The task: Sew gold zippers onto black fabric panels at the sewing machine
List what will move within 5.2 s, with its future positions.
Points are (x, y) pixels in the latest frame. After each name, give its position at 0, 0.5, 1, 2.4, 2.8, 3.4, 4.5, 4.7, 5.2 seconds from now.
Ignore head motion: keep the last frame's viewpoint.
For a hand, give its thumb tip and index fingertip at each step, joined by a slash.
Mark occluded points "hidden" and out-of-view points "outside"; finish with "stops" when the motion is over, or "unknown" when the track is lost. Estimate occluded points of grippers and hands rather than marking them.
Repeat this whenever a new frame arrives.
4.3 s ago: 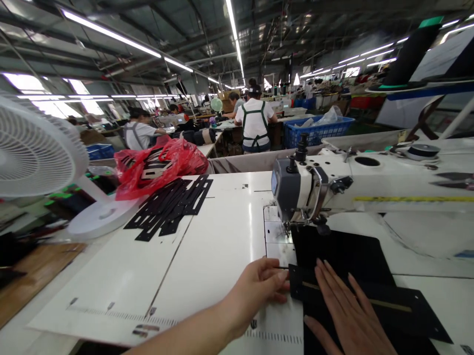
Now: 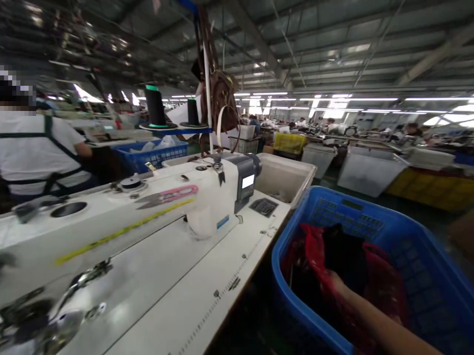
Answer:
black fabric panel with gold zipper: (344, 254) (361, 248) (232, 275) (209, 292) (199, 306) (169, 333) (185, 306) (180, 306) (181, 319)

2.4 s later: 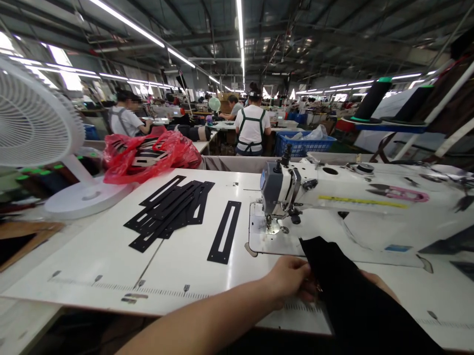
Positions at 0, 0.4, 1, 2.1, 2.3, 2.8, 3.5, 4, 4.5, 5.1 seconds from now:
black fabric panel with gold zipper: (355, 301) (338, 298) (305, 287) (320, 283) (318, 279) (315, 288) (308, 292) (305, 287) (293, 290) (299, 290)
black slotted zipper facing strip: (224, 232) (224, 232) (224, 232) (227, 231) (238, 256) (247, 289) (269, 289) (275, 282) (268, 277) (272, 279)
left hand: (317, 263)/(318, 278) (295, 264)/(296, 277) (289, 310)/(283, 244) (239, 270)/(240, 246) (240, 293)/(241, 251) (217, 309)/(248, 288) (261, 258)/(270, 244) (266, 256)/(273, 247) stops

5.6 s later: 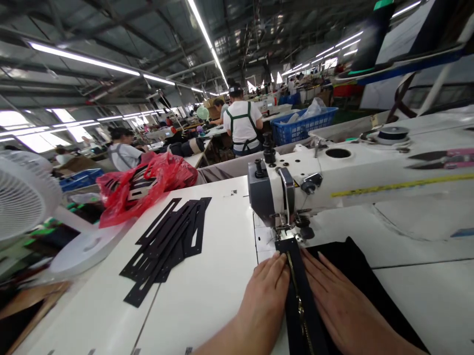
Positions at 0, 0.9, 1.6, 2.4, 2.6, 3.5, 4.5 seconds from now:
black fabric panel with gold zipper: (341, 296) (329, 267) (330, 278) (332, 280) (332, 270) (324, 253) (324, 257)
black slotted zipper facing strip: (298, 299) (294, 279) (299, 294) (299, 290) (297, 283) (290, 256) (294, 261)
left hand: (287, 281)/(293, 268) (283, 261)/(289, 250) (282, 261)/(287, 249) (282, 262)/(287, 254) (283, 270)/(289, 263) (276, 255)/(285, 245) (282, 267)/(290, 255)
right hand: (312, 291)/(289, 261) (308, 268)/(285, 242) (307, 267)/(284, 245) (308, 266)/(285, 244) (312, 274)/(287, 251) (293, 258)/(286, 244) (297, 231)/(298, 237)

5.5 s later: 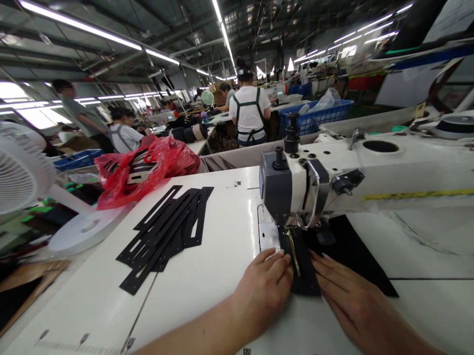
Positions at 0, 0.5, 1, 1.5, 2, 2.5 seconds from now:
black fabric panel with gold zipper: (341, 256) (333, 242) (333, 241) (333, 236) (332, 233) (332, 231)
black slotted zipper facing strip: (298, 256) (295, 242) (293, 243) (294, 240) stops
left hand: (293, 275)/(296, 270) (285, 254)/(291, 248) (286, 259)/(293, 253) (285, 255)/(293, 249) (286, 253)/(292, 248) (286, 244)/(290, 246)
right hand: (330, 284)/(303, 271) (319, 256)/(299, 250) (310, 265)/(295, 258) (313, 256)/(299, 254) (313, 249)/(296, 246) (310, 246)/(295, 241)

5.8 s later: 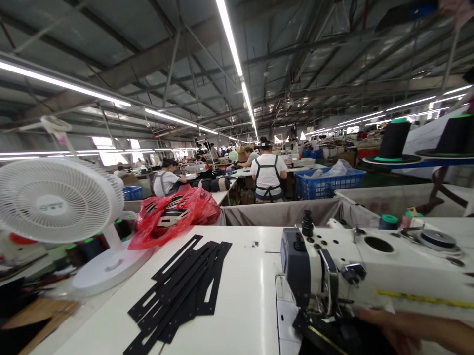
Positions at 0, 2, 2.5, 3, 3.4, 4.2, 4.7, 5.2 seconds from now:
black slotted zipper facing strip: hidden outside (368, 350) (358, 343) (362, 329) (368, 337) (370, 334) (369, 332)

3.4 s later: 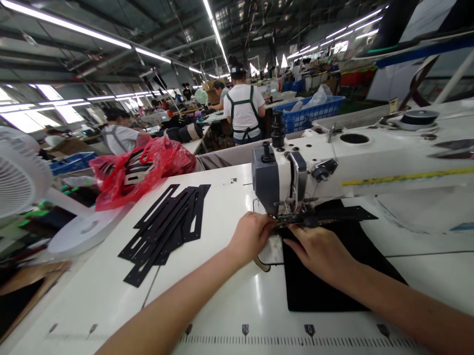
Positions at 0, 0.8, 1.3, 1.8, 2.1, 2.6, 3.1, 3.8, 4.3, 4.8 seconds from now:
black fabric panel with gold zipper: (333, 261) (334, 264) (334, 261) (338, 263) (339, 262) (338, 262) (338, 259) (337, 255) (324, 262) (309, 272)
black slotted zipper facing strip: (322, 218) (326, 221) (328, 220) (327, 219) (325, 218) (324, 217) (322, 217) (322, 215) (308, 252) (313, 262)
left hand: (271, 223)/(276, 226) (280, 236)/(282, 232) (281, 236)/(283, 233) (282, 234)/(285, 232) (282, 234)/(284, 232) (277, 233)/(280, 235) (278, 234)/(280, 235) (277, 228)/(279, 232) (281, 250)/(283, 242) (295, 276)/(305, 262)
right hand: (291, 239)/(287, 231) (293, 238)/(285, 226) (295, 237)/(284, 227) (294, 236)/(282, 226) (293, 235)/(281, 224) (296, 235)/(284, 226) (295, 233)/(282, 226) (295, 231)/(284, 225) (323, 283)/(317, 251) unknown

